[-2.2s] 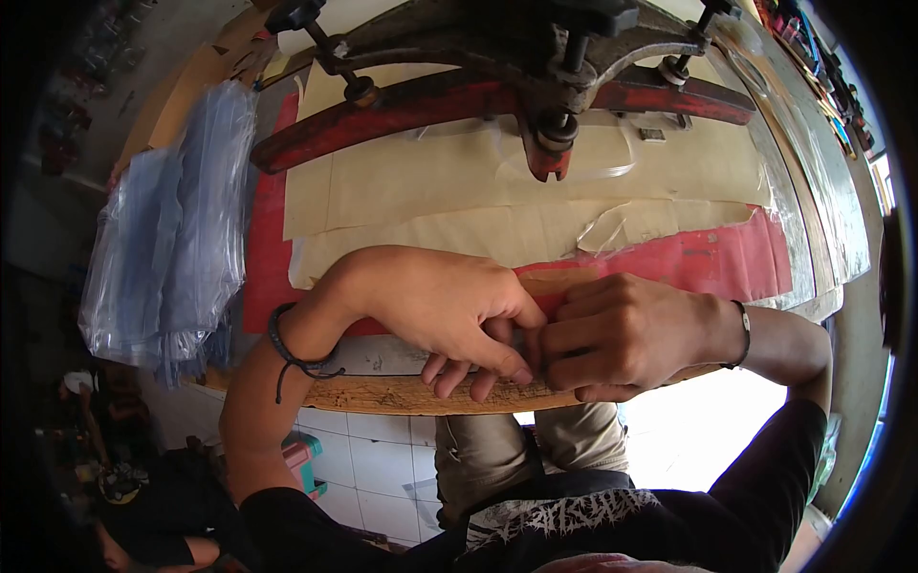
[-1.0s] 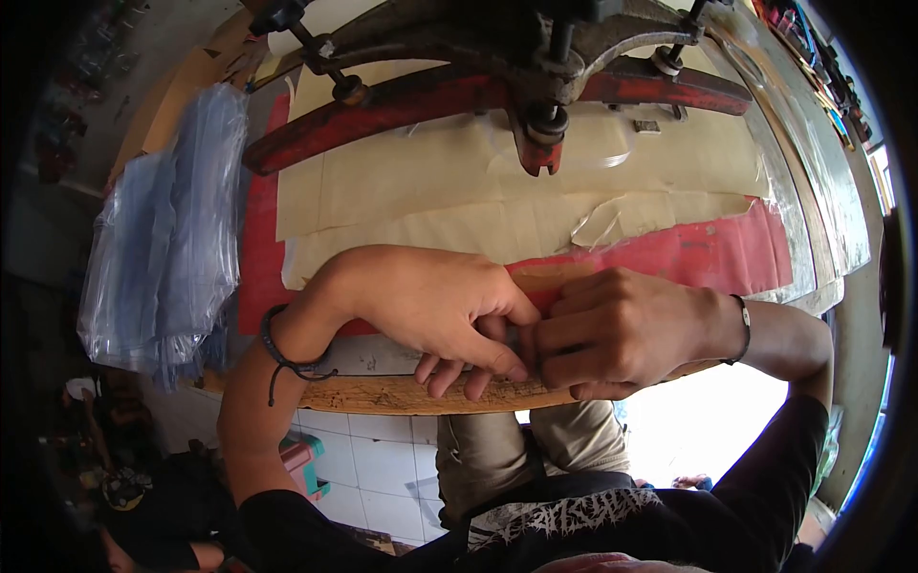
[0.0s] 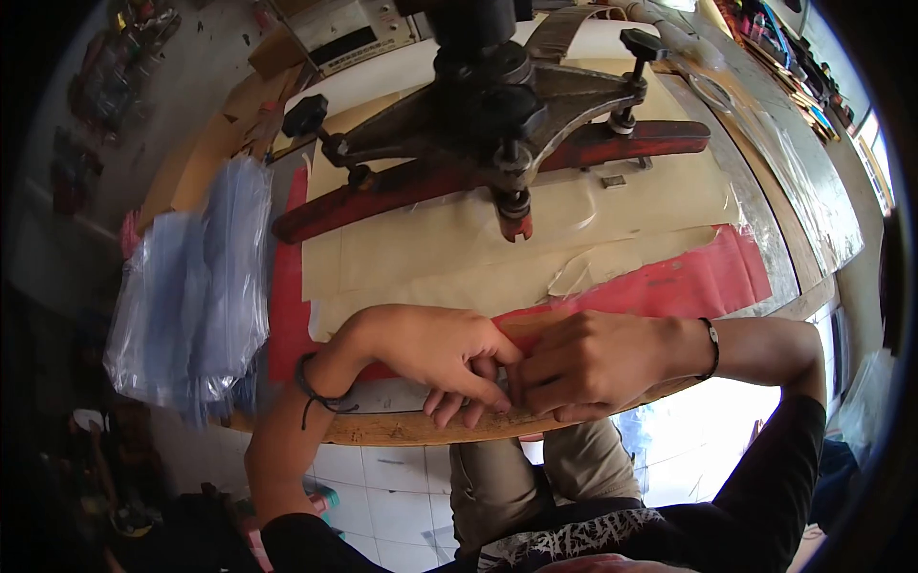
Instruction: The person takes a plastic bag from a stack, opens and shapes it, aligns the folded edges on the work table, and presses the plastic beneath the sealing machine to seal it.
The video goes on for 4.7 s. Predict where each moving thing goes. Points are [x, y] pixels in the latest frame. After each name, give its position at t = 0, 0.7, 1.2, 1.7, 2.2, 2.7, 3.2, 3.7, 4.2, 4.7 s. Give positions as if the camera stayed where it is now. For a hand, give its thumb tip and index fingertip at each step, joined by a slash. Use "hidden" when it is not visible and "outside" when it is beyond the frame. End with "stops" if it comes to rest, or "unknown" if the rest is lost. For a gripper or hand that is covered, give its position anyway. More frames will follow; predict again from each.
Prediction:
left hand: [504, 404]/[508, 406] [502, 406]/[500, 402] [505, 405]/[502, 401] [505, 402]/[506, 403] [503, 402]/[508, 402] [504, 404]/[507, 401] [468, 391]/[494, 380] [445, 269]/[434, 264] [431, 257]/[428, 226] [434, 263]/[438, 230]
right hand: [554, 418]/[540, 403] [547, 414]/[546, 403] [551, 413]/[548, 404] [550, 410]/[551, 402] [551, 410]/[550, 401] [551, 412]/[549, 403] [559, 379]/[555, 392] [734, 135]/[723, 145] [706, 172]/[692, 177] [658, 204]/[647, 196]

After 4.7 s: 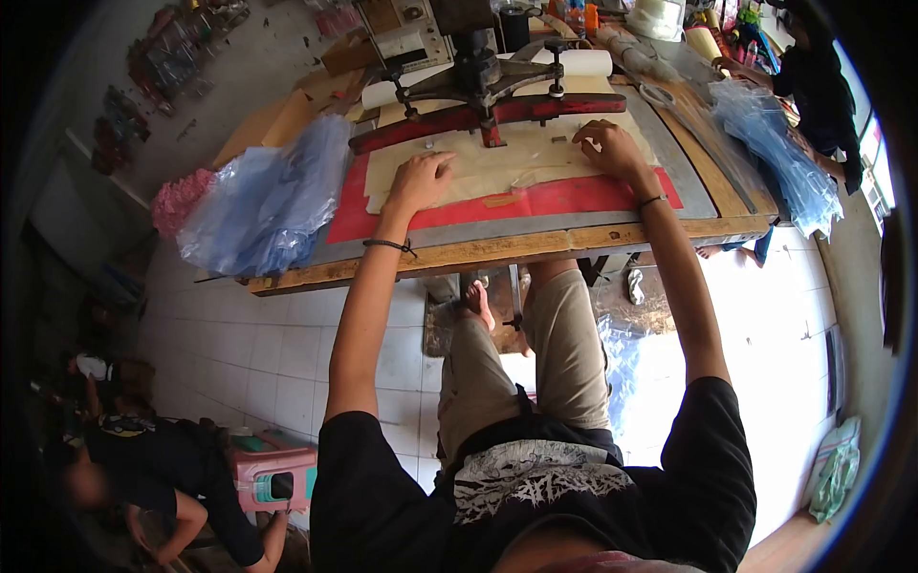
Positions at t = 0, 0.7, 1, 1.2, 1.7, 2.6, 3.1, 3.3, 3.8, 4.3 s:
left hand: [449, 168]/[453, 154] [463, 167]/[468, 143] [462, 165]/[472, 142] [464, 163]/[473, 146] [459, 145]/[464, 134] [470, 163]/[468, 154] [471, 166]/[468, 166] stops
right hand: [584, 143]/[578, 141] [579, 147]/[574, 142] [580, 146]/[574, 141] [581, 147]/[574, 141] [575, 140]/[569, 136] [551, 151]/[552, 142] [550, 161]/[553, 160] stops

